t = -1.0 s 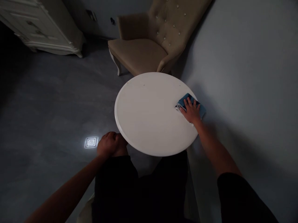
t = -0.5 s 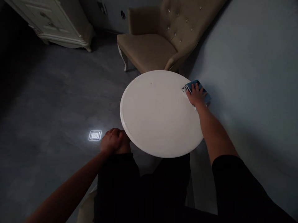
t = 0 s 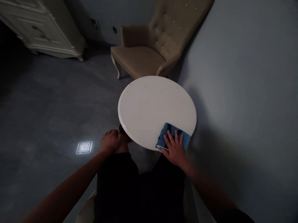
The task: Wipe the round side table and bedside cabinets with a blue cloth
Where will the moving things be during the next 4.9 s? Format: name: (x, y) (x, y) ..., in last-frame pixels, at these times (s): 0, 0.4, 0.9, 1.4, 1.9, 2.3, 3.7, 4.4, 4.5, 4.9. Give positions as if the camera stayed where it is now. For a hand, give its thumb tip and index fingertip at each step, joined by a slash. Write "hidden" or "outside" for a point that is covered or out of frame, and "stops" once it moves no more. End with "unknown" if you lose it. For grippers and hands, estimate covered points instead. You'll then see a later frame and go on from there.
folded blue cloth: (173, 138) (176, 106) (176, 84) (164, 135) (164, 104) (166, 80) (157, 83) (151, 114) (145, 132) (145, 113)
right hand: (162, 146)/(163, 131) (166, 109)/(169, 101) (167, 82)/(172, 79) (152, 145)/(152, 130) (154, 107)/(156, 99) (157, 80)/(161, 75) (147, 84)/(151, 78) (139, 122)/(141, 111) (135, 143)/(133, 129) (134, 122)/(134, 110)

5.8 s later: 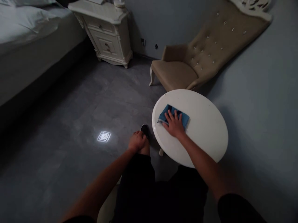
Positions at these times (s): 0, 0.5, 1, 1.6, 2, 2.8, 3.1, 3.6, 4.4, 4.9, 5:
folded blue cloth: (174, 118) (163, 120) (175, 92) (217, 113) (224, 142) (163, 131) (163, 102) (205, 98) (191, 98) (195, 101) (211, 109)
left hand: (144, 135)/(144, 136) (146, 135)/(145, 136) (143, 134)/(143, 135) (147, 132)/(147, 134) (151, 134)/(150, 136) (149, 139)/(149, 138) (147, 132)/(147, 134) (149, 130)/(149, 131) (145, 132)/(145, 134) (151, 132)/(150, 134) (152, 132)/(150, 134)
right hand: (162, 123)/(164, 113) (152, 126)/(153, 115) (166, 90)/(168, 88) (215, 108)/(219, 110) (223, 138)/(231, 137) (151, 139)/(152, 126) (153, 105)/(155, 99) (197, 93)/(201, 91) (182, 94)/(187, 91) (186, 100)/(189, 95) (200, 106)/(204, 102)

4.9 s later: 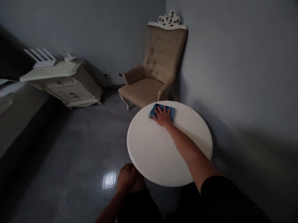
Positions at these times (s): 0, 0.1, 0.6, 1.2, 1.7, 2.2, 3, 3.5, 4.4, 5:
folded blue cloth: (162, 113) (179, 113) (168, 121) (159, 130) (197, 130) (136, 150) (158, 151) (182, 159) (159, 170) (201, 124)
left hand: (134, 165)/(135, 167) (134, 166)/(135, 168) (129, 169)/(131, 171) (136, 168)/(136, 170) (131, 170)/(132, 172) (129, 171)/(131, 173) (133, 168)/(133, 169) (133, 169)/(134, 170) (136, 170)/(135, 170) (134, 166)/(135, 167)
right hand: (153, 116)/(155, 110) (168, 115)/(172, 109) (156, 123)/(160, 115) (149, 136)/(151, 126) (185, 130)/(189, 122) (126, 160)/(127, 147) (146, 161)/(147, 147) (172, 170)/(171, 153) (150, 189)/(147, 171) (194, 127)/(200, 120)

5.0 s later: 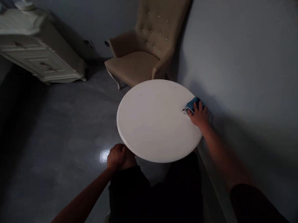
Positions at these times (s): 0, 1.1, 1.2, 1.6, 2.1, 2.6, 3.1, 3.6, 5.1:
folded blue cloth: (195, 107) (124, 132) (133, 147) (193, 147) (190, 96) (147, 83) (125, 140) (190, 144) (130, 121)
left hand: (125, 146)/(125, 147) (115, 152)/(118, 151) (115, 152)/(118, 151) (119, 149)/(119, 148) (122, 146)/(124, 146) (116, 148)/(119, 147) (113, 152)/(116, 154) (119, 150)/(121, 151) (114, 153)/(117, 154)
right hand: (188, 110)/(194, 103) (117, 150)/(112, 141) (130, 163)/(118, 157) (185, 156)/(184, 141) (186, 93)/(192, 89) (137, 85)/(140, 80) (123, 157)/(113, 147) (184, 153)/(182, 139) (129, 135)/(120, 126)

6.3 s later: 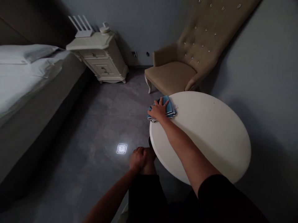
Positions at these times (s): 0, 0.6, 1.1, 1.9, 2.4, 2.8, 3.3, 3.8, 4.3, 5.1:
folded blue cloth: (162, 109) (177, 178) (179, 123) (184, 138) (189, 143) (193, 97) (202, 146) (207, 151) (207, 98) (222, 178)
left hand: (144, 150)/(146, 151) (147, 154)/(147, 154) (146, 153)/(147, 154) (147, 152)/(148, 154) (149, 152)/(150, 155) (146, 150)/(147, 150) (148, 152)/(148, 153) (151, 153)/(151, 155) (147, 149)/(148, 149) (153, 152)/(153, 154)
right hand: (149, 111)/(151, 107) (159, 186)/(155, 167) (165, 121)/(168, 113) (170, 137)/(173, 126) (174, 141)/(175, 130) (182, 93)/(187, 88) (187, 142)/(190, 130) (192, 145)/(195, 133) (197, 93)/(203, 89) (203, 166)/(208, 151)

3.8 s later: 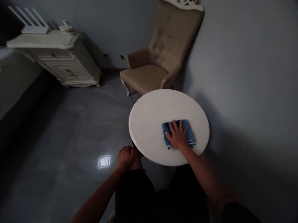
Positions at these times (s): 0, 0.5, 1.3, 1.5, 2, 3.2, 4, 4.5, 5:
folded blue cloth: (178, 134) (176, 94) (190, 151) (188, 130) (184, 95) (196, 110) (205, 139) (205, 132) (198, 106)
right hand: (166, 132)/(168, 122) (167, 90)/(172, 86) (177, 147)/(179, 135) (176, 126)/(180, 118) (176, 90)/(180, 87) (185, 105)/(190, 101) (196, 135)/(201, 128) (196, 126)/(200, 119) (193, 100)/(198, 98)

